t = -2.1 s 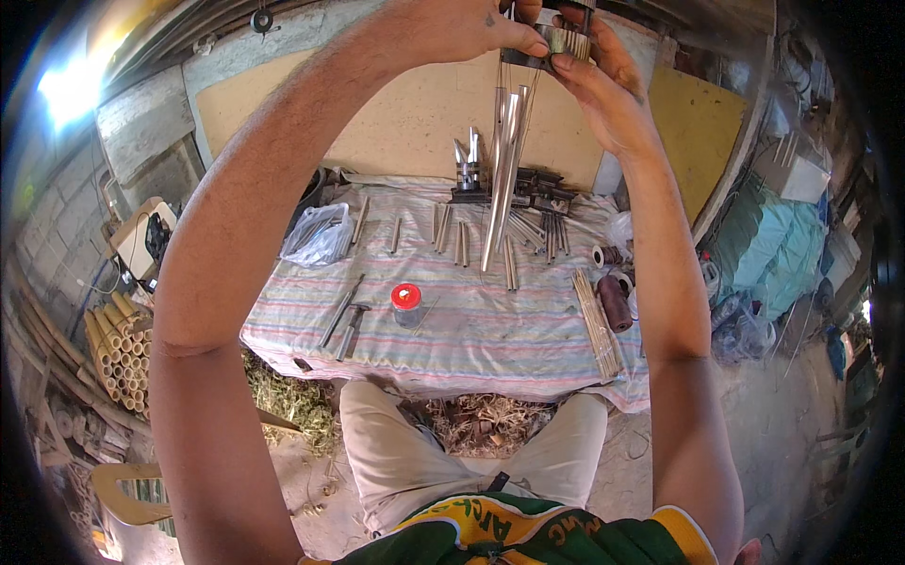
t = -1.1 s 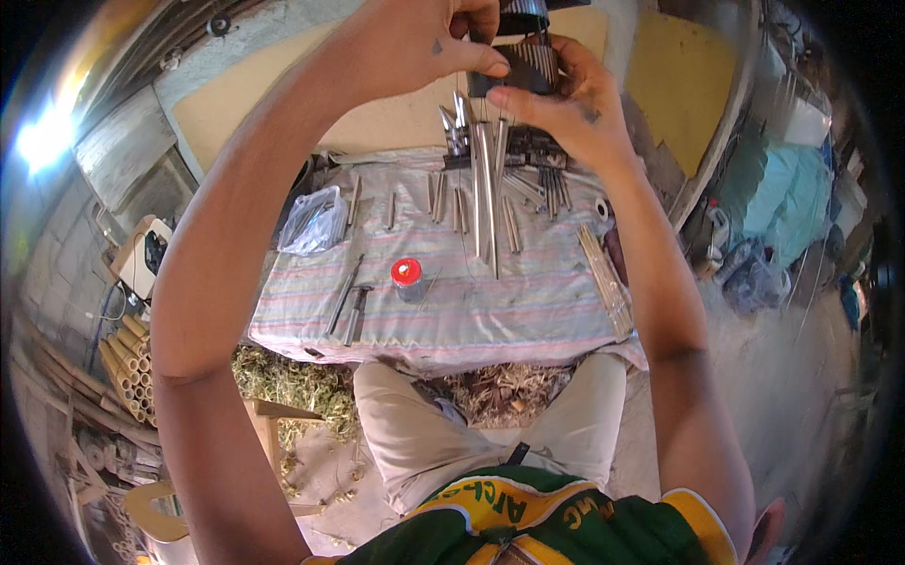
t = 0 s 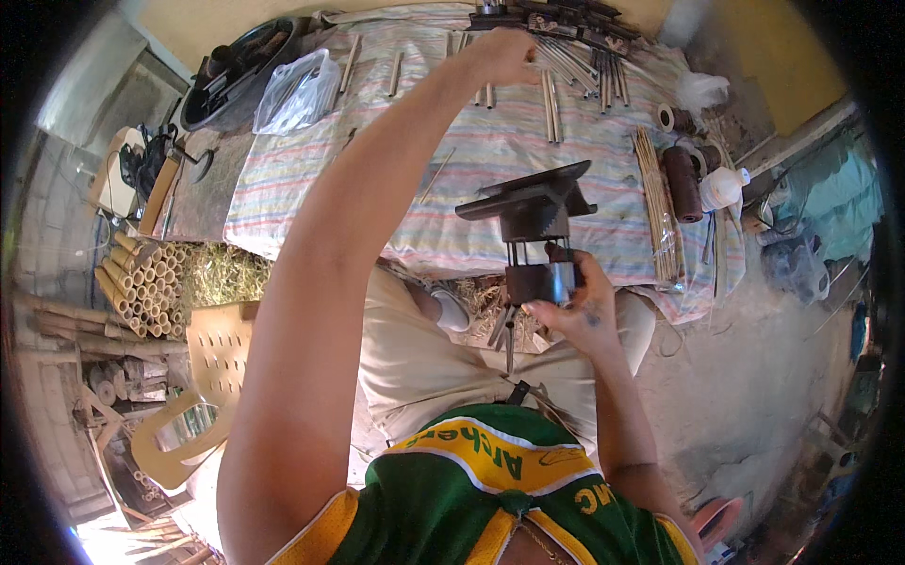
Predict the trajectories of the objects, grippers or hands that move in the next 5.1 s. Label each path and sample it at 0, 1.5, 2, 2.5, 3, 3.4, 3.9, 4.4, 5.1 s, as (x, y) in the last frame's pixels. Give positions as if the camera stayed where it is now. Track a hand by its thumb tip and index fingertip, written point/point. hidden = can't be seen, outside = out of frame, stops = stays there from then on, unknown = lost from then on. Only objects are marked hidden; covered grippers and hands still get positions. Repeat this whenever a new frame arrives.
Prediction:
pagoda-roof wind chime: (536, 247) (524, 214) (525, 215) (524, 216) (525, 215) (562, 199) (550, 208) (534, 210) (533, 209)
thin wooden stick: (437, 175) (445, 252) (465, 271) (469, 275) (440, 232) (445, 187) (456, 193) (454, 198) (448, 241)
left hand: (531, 77)/(523, 63) (472, 258)/(467, 249) (491, 269)/(484, 257) (493, 268)/(488, 259) (464, 238)/(455, 222) (445, 220)/(438, 205) (445, 216)/(440, 205) (386, 226)/(394, 216) (445, 219)/(448, 199)
right hand: (529, 303)/(552, 259) (508, 261)/(532, 229) (507, 260)/(539, 224) (507, 261)/(539, 226) (508, 263)/(534, 228) (560, 246)/(578, 218) (540, 255)/(564, 221) (516, 252)/(543, 225) (512, 251)/(543, 223)

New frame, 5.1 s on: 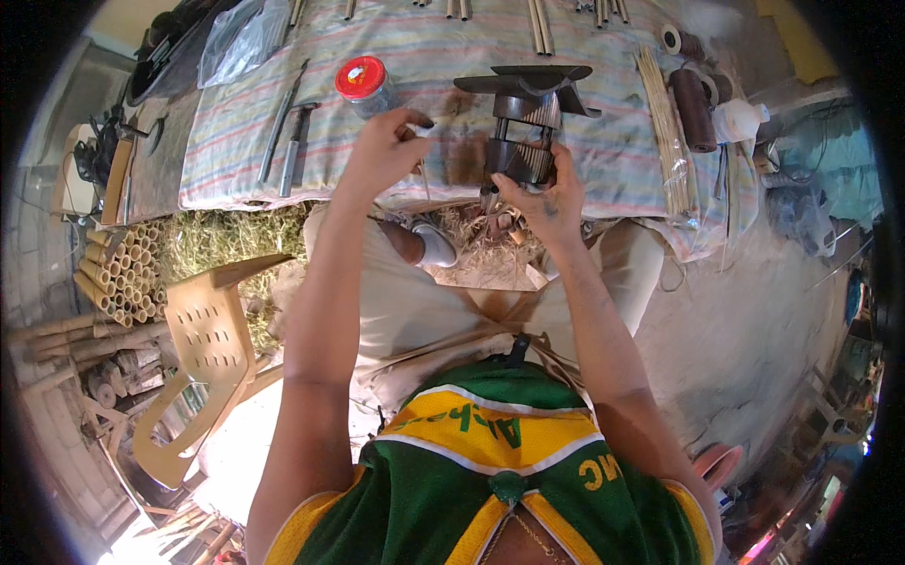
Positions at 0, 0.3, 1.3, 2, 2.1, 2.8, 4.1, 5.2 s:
thin wooden stick: (423, 169) (381, 157) (310, 72) (304, 74) (306, 77) (437, 163) (456, 184) (436, 151)
left hand: (417, 145)/(420, 122) (369, 141)/(372, 122) (336, 69)/(323, 66) (327, 69)/(323, 72) (331, 73)/(329, 74) (474, 164)/(455, 154) (488, 176)/(482, 170) (470, 152)/(464, 153)

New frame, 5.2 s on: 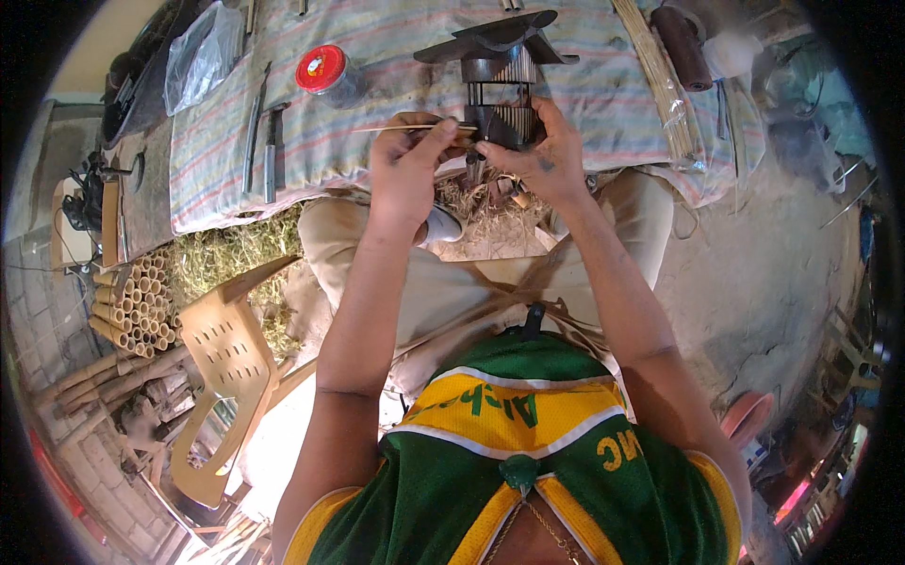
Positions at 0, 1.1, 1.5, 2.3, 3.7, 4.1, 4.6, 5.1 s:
pagoda-roof wind chime: (499, 90) (500, 85) (498, 87) (502, 85) (499, 66) (491, 69) stops
thin wooden stick: (413, 127) (435, 94) stops
metal-handled T-shaped tool: (271, 151) (463, 177) (469, 173) (466, 169) (281, 145) stops
left hand: (449, 122)/(443, 124) (465, 199)/(456, 196) (475, 188)/(458, 188) (462, 177)/(450, 173) (325, 201)/(328, 196) (200, 250)/(216, 236) (266, 244)/(239, 204) (360, 226)/(364, 223)
right hand: (484, 148)/(511, 103) (490, 145)/(515, 106) (488, 146)/(512, 104) (490, 140)/(512, 99) (479, 127)/(518, 76) (477, 131)/(515, 74) outside outside

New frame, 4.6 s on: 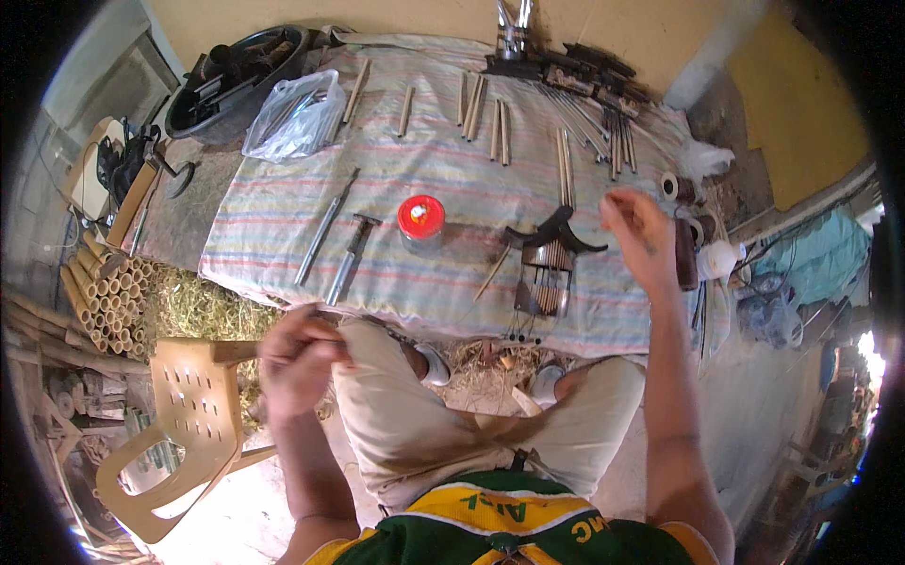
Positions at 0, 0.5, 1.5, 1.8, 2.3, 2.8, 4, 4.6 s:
silver metal chime tube: (475, 109) (477, 112) (657, 261) (618, 259) (687, 311) (616, 346) (590, 371) (593, 376)
left hand: (328, 353)/(316, 305) (394, 359)/(397, 357) (427, 339)/(432, 335) (512, 315)/(514, 314) (576, 318)/(570, 316) (602, 337)/(594, 339) (582, 362)/(573, 360) (587, 361)/(577, 362)
right hand: (599, 210)/(602, 198) (488, 127)/(475, 123) (670, 250)/(671, 240) (608, 262)/(614, 247) (658, 318)/(640, 306) (604, 348)/(586, 335) (574, 372)/(563, 363) (571, 377)/(568, 365)

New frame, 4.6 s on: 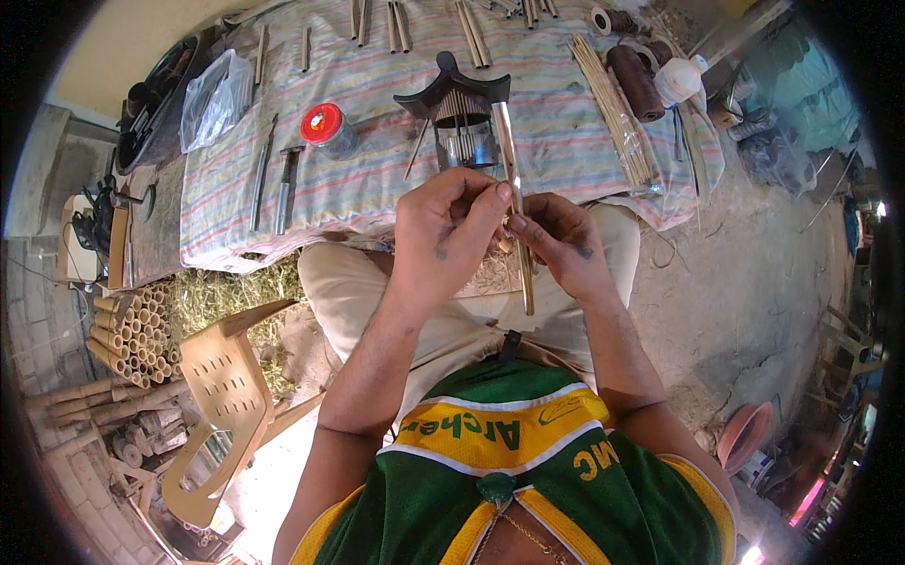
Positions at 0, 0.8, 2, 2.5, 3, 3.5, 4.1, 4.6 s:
silver metal chime tube: (516, 206) (515, 208) (399, 200) (378, 172) stops
large brown thread spool: (635, 82) (635, 82) (635, 82) (635, 82) (635, 82) (638, 80) (689, 139) (709, 186)
left hand: (503, 191)/(499, 198) (503, 185)/(493, 177) (190, 244)/(195, 239) (343, 184)/(338, 183) (283, 204)/(277, 191) (421, 218)/(422, 204) (638, 165)/(640, 96) (570, 203)/(573, 181)
right hand: (514, 223)/(511, 213) (512, 227)/(513, 219) (392, 197)/(401, 193) (382, 190)/(390, 165) (660, 136)/(660, 129) (631, 102)/(656, 100) (703, 209)/(691, 162) (745, 255)/(680, 215)

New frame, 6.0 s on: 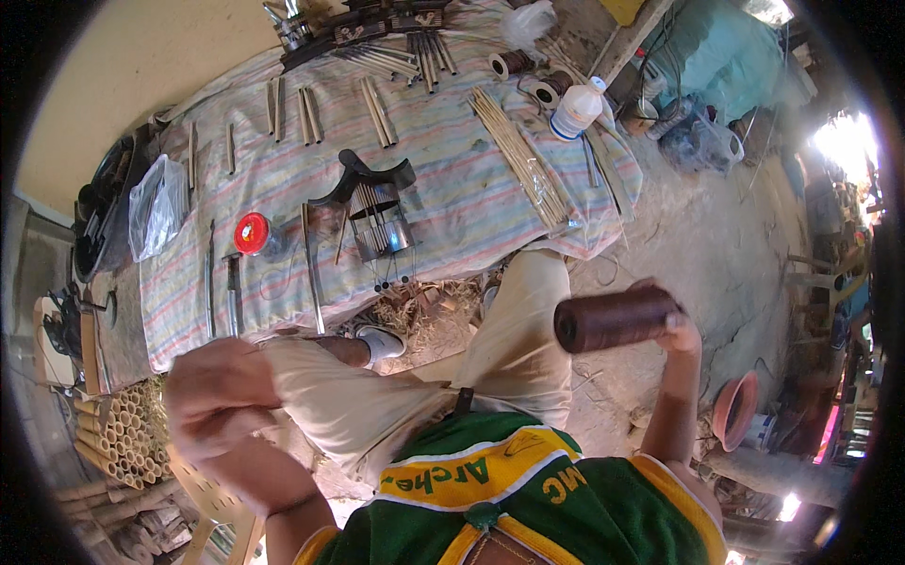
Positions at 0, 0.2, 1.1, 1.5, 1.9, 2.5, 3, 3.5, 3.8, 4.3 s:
large brown thread spool: (617, 319) (628, 265) (554, 135) (534, 131) (529, 134) (529, 116) stops
left hand: (277, 436)/(269, 402) (171, 418)/(176, 393) (138, 527)/(126, 513) (133, 516)/(140, 517) (151, 564)/(148, 554) (126, 555)/(134, 553) (119, 487)/(119, 479) (130, 506)/(136, 507) (119, 513)/(123, 517) (119, 521)/(119, 520)
right hand: (668, 321)/(631, 290) (681, 275)/(642, 255) (577, 137)/(547, 147) (546, 119)/(530, 133) (511, 163)/(520, 161) (556, 158)/(552, 144) (663, 85)/(655, 60) (687, 108)/(667, 90) (675, 103)/(663, 103) (636, 145)/(634, 138)

